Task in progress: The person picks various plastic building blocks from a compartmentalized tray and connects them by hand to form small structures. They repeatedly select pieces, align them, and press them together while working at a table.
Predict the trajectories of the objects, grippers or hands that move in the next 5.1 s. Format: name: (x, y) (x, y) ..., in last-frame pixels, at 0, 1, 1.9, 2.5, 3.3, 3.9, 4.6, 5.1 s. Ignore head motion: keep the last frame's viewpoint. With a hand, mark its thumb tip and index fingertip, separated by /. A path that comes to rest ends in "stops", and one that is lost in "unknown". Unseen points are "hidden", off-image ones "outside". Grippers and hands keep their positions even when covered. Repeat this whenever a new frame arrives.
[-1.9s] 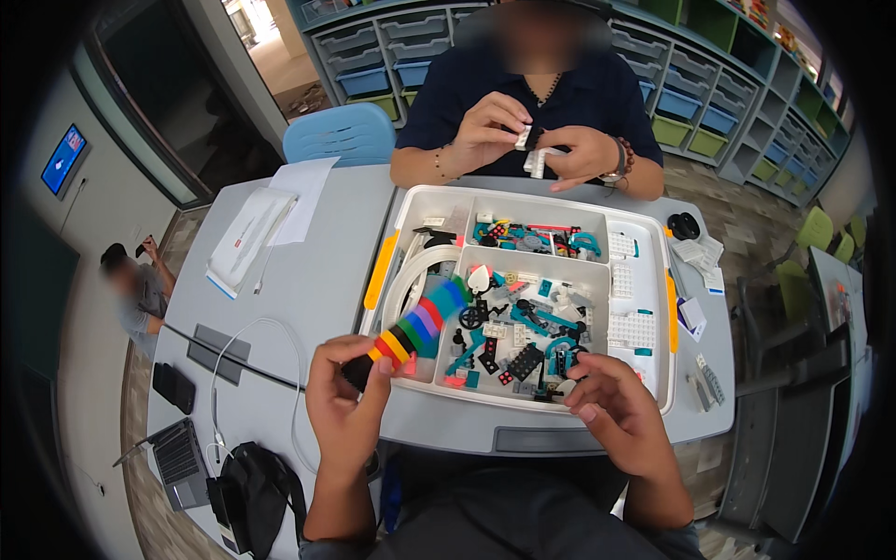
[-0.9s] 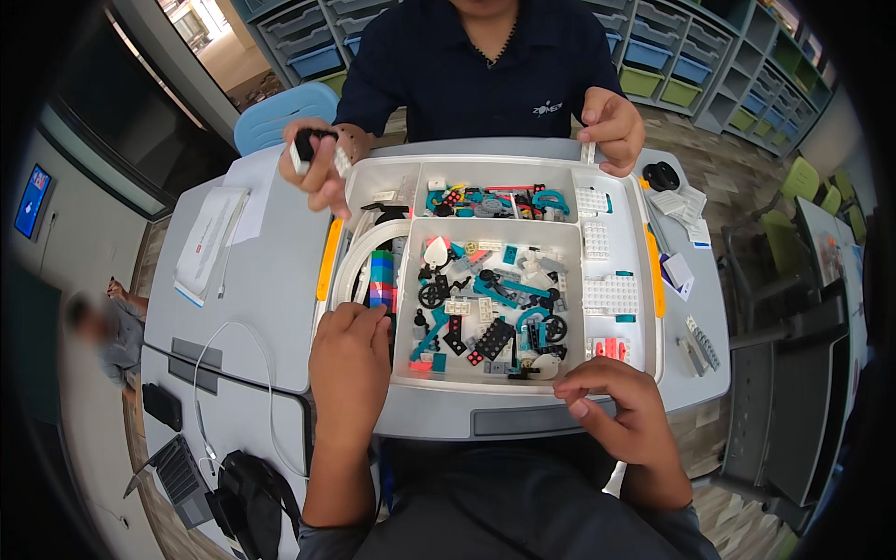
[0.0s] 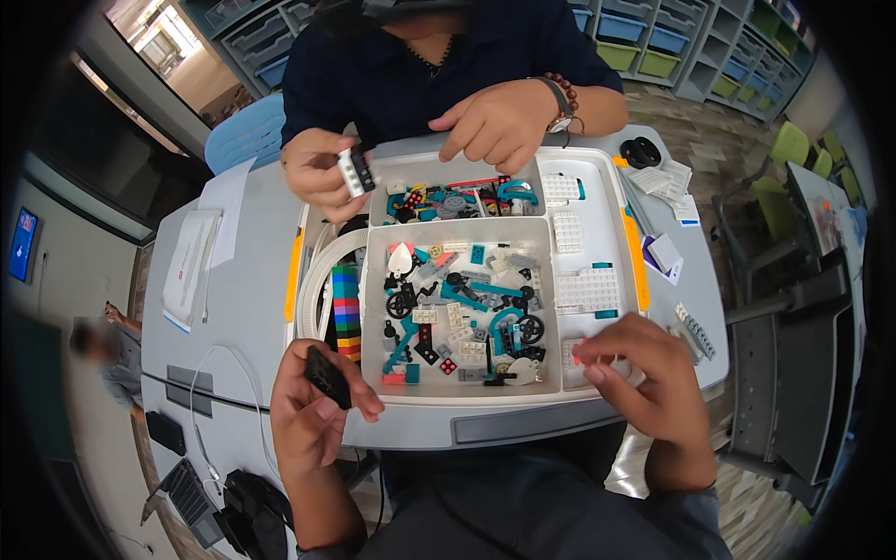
black building plate assembly: (328, 378) (264, 391) (259, 391) (269, 398) (411, 439) (404, 444) (390, 443) (345, 421)
left hand: (339, 396)/(333, 356) (289, 397)/(269, 397) (283, 416)/(268, 374) (285, 419)/(281, 380) (438, 429)/(461, 425) (429, 444)/(445, 431) (384, 450)/(401, 430) (345, 419)/(369, 408)
right hand: (589, 371)/(583, 350) (446, 341)/(431, 337) (434, 343)/(439, 330) (410, 328)/(414, 320) (459, 441)/(439, 416) (456, 444)/(433, 420) (441, 458)/(405, 435) (436, 306)/(431, 287)

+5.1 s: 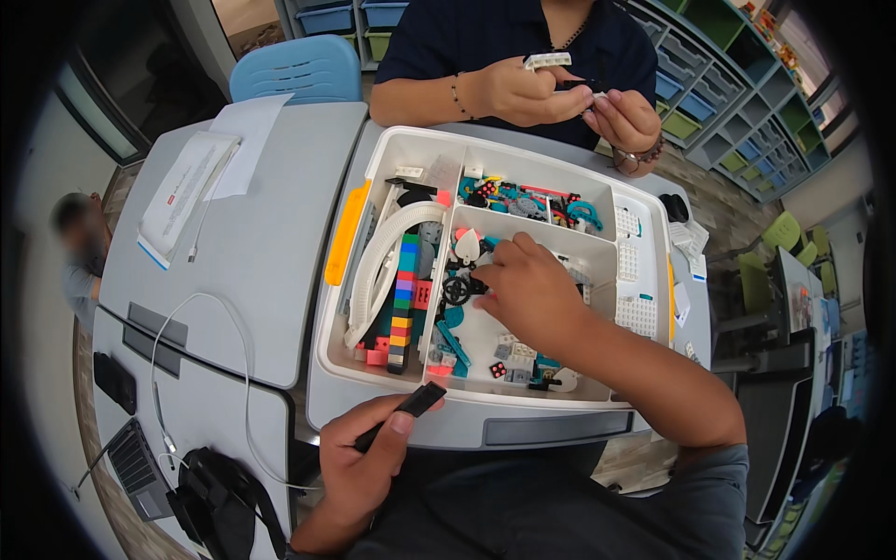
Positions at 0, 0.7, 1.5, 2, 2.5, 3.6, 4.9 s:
black building plate assembly: (399, 416) (459, 419) (516, 483) (522, 461) (352, 423) (351, 381) (350, 368)
small black brick: (477, 284) (487, 407) (532, 480) (535, 459) hidden hidden hidden
left hand: (401, 412)/(419, 401) (458, 429)/(460, 399) (502, 487)/(513, 467) (500, 481)/(508, 450) (357, 425)/(330, 398) (357, 384)/(338, 367) (353, 368)/(342, 355)
right hand: (487, 302)/(487, 282) (503, 421)/(500, 390) (548, 481)/(552, 468) (550, 475)/(557, 446) (548, 382)/(540, 365) (496, 350)/(462, 340) (562, 244)/(555, 231)

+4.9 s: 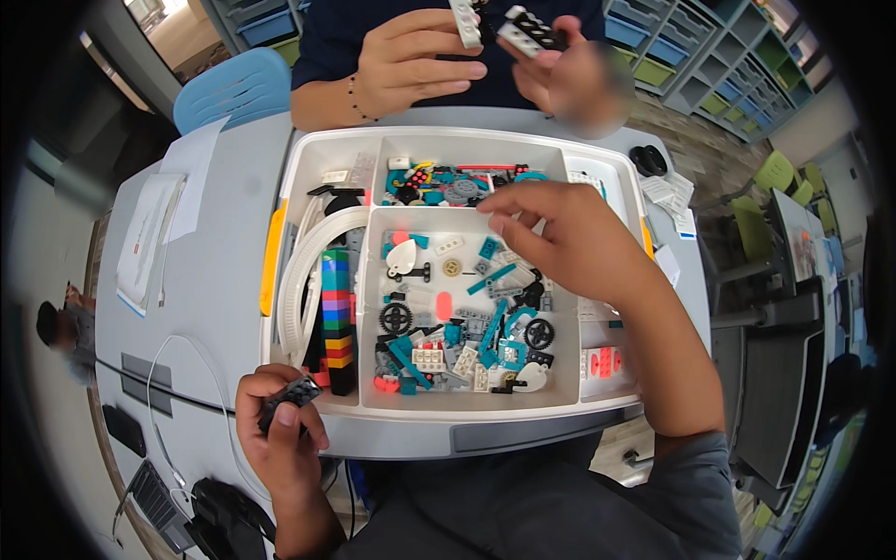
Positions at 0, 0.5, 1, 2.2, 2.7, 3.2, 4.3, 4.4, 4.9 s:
black building plate assembly: (287, 400) (281, 398) (281, 403) (335, 437) (426, 442) (430, 448) (422, 443) stops
long teal building piece: hidden hidden hidden (479, 308) (479, 417) (491, 428) (488, 425) (487, 429) (491, 432)
left hand: (284, 403)/(282, 387) (264, 396)/(279, 387) (267, 399)/(281, 391) (352, 452)/(331, 422) (471, 435)/(464, 420) (475, 445)/(467, 427) (461, 426)/(466, 410) (457, 427)/(466, 409) (449, 425)/(465, 417)
right hand: (502, 231)/(495, 215) (509, 228)/(505, 214) (497, 249)/(496, 238) (508, 320)/(501, 306) (497, 441)/(483, 405) (506, 443)/(495, 419) (520, 437)/(510, 417) (522, 438)/(510, 419) (512, 449)/(511, 428)

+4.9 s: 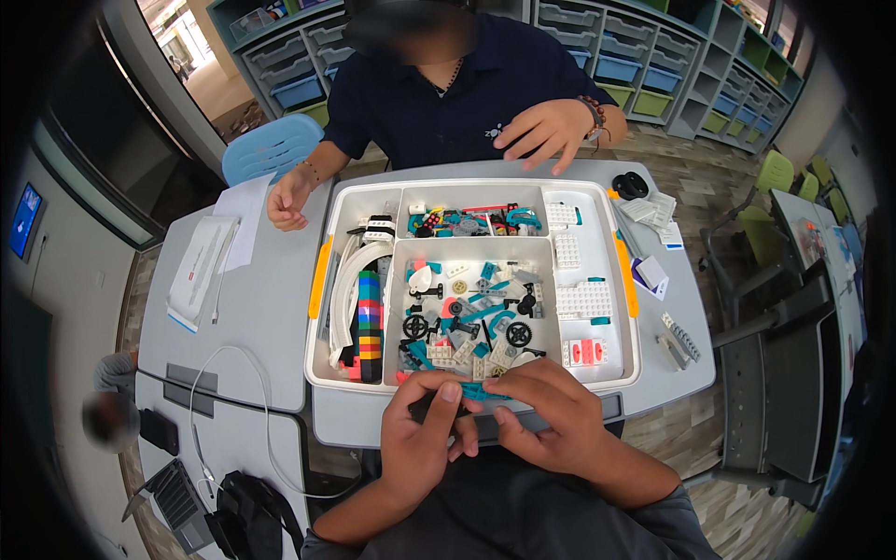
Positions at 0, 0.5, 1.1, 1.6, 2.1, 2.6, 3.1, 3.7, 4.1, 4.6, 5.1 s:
black building plate assembly: (424, 407) (452, 421) (460, 426) (446, 418) (452, 459) (401, 429) (494, 428) (508, 426) (509, 420) (362, 398) (321, 394)
long teal building piece: (482, 393) (578, 370) (687, 341) (687, 336) (405, 366) hidden hidden hidden hidden hidden hidden
left hand: (449, 387)/(463, 386) (472, 407)/(476, 412) (473, 410)/(484, 417) (469, 411)/(472, 417) (482, 476)/(486, 463) (422, 441)/(436, 423) (511, 445)/(502, 415) (509, 441)/(507, 411) (493, 440)/(491, 410) (390, 414)/(356, 406) (339, 400)/(311, 396)
right hand: (500, 411)/(494, 383) (585, 378)/(592, 358) (693, 353)/(699, 341) (693, 350)/(699, 335) (430, 383)/(417, 351) (490, 387)/(485, 359) (519, 433)/(508, 404) (524, 439)/(533, 415) (539, 428)/(544, 410) (595, 350)/(600, 332) (546, 336)/(547, 337)

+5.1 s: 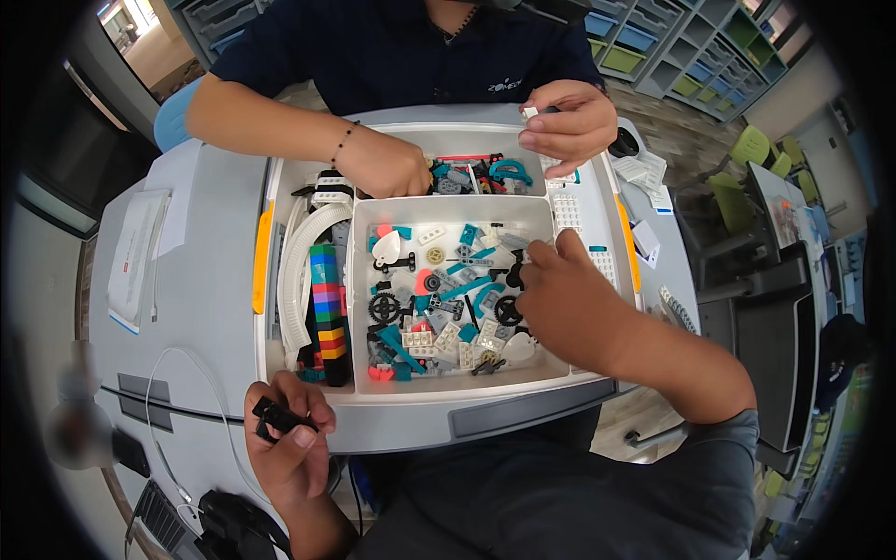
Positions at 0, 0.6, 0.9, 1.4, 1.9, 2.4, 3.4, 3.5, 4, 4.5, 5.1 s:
black building plate assembly: (284, 419) (340, 421) (428, 440) (480, 407) (498, 415) (479, 418) hidden hidden (349, 465) (339, 438) (318, 445)
small black connector piece: hidden (493, 344) (468, 414) (497, 396) (505, 396) (501, 421) hidden hidden hidden hidden hidden
left hand: (308, 427)/(272, 420) (378, 419)/(347, 410) (463, 445)/(446, 409) (456, 412)/(475, 380) (497, 436)/(502, 399) (489, 429)/(494, 393) (529, 371)/(524, 365) (507, 379)/(508, 373) (368, 471)/(352, 448) (348, 445)/(339, 423) (323, 442)/(309, 426)
right hand: (540, 313)/(541, 313) (500, 365)/(498, 344) (499, 422)/(487, 414) (511, 401)/(519, 397) (523, 402)/(534, 398) (520, 427)/(528, 420) (552, 421)/(560, 408) (540, 430)/(562, 413) (507, 417)/(502, 384) (433, 332)/(415, 328) (444, 289)/(439, 281)

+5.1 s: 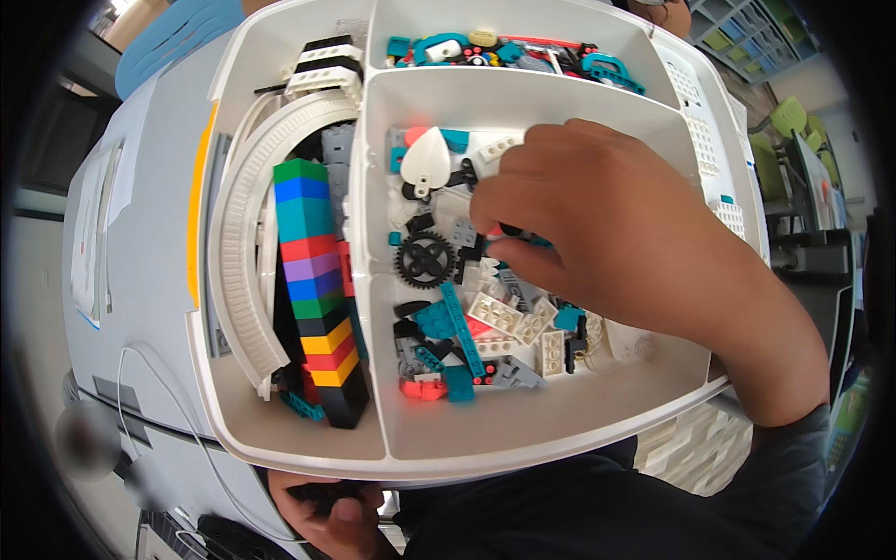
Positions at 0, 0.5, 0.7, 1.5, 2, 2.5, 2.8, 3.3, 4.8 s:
black building plate assembly: (325, 494) (308, 478) (261, 525) (277, 470) (231, 499) (281, 529) (269, 516) (308, 546) outside
small teal brick: hidden hidden hidden (307, 388) (265, 442) (292, 465) (318, 457) (363, 482) (339, 524)
curved teal brick: hidden hidden hidden hidden hidden (446, 331) (377, 417) (406, 530) (373, 482)
left hand: (333, 499)/(308, 458) (304, 492)/(284, 450) (248, 540)/(220, 489) (328, 422)/(319, 395) (233, 474)/(270, 445) (249, 497)/(295, 460) (287, 480)/(318, 464) (344, 509)/(363, 491) outside/(321, 523)
right hand: (517, 240)/(512, 227) (507, 241)/(506, 233) (494, 240)/(501, 226) (422, 427)/(396, 351) (446, 328)/(463, 304) (441, 324)/(435, 298) (411, 435)/(378, 381) (433, 556)/(354, 480) (417, 536)/(365, 466)

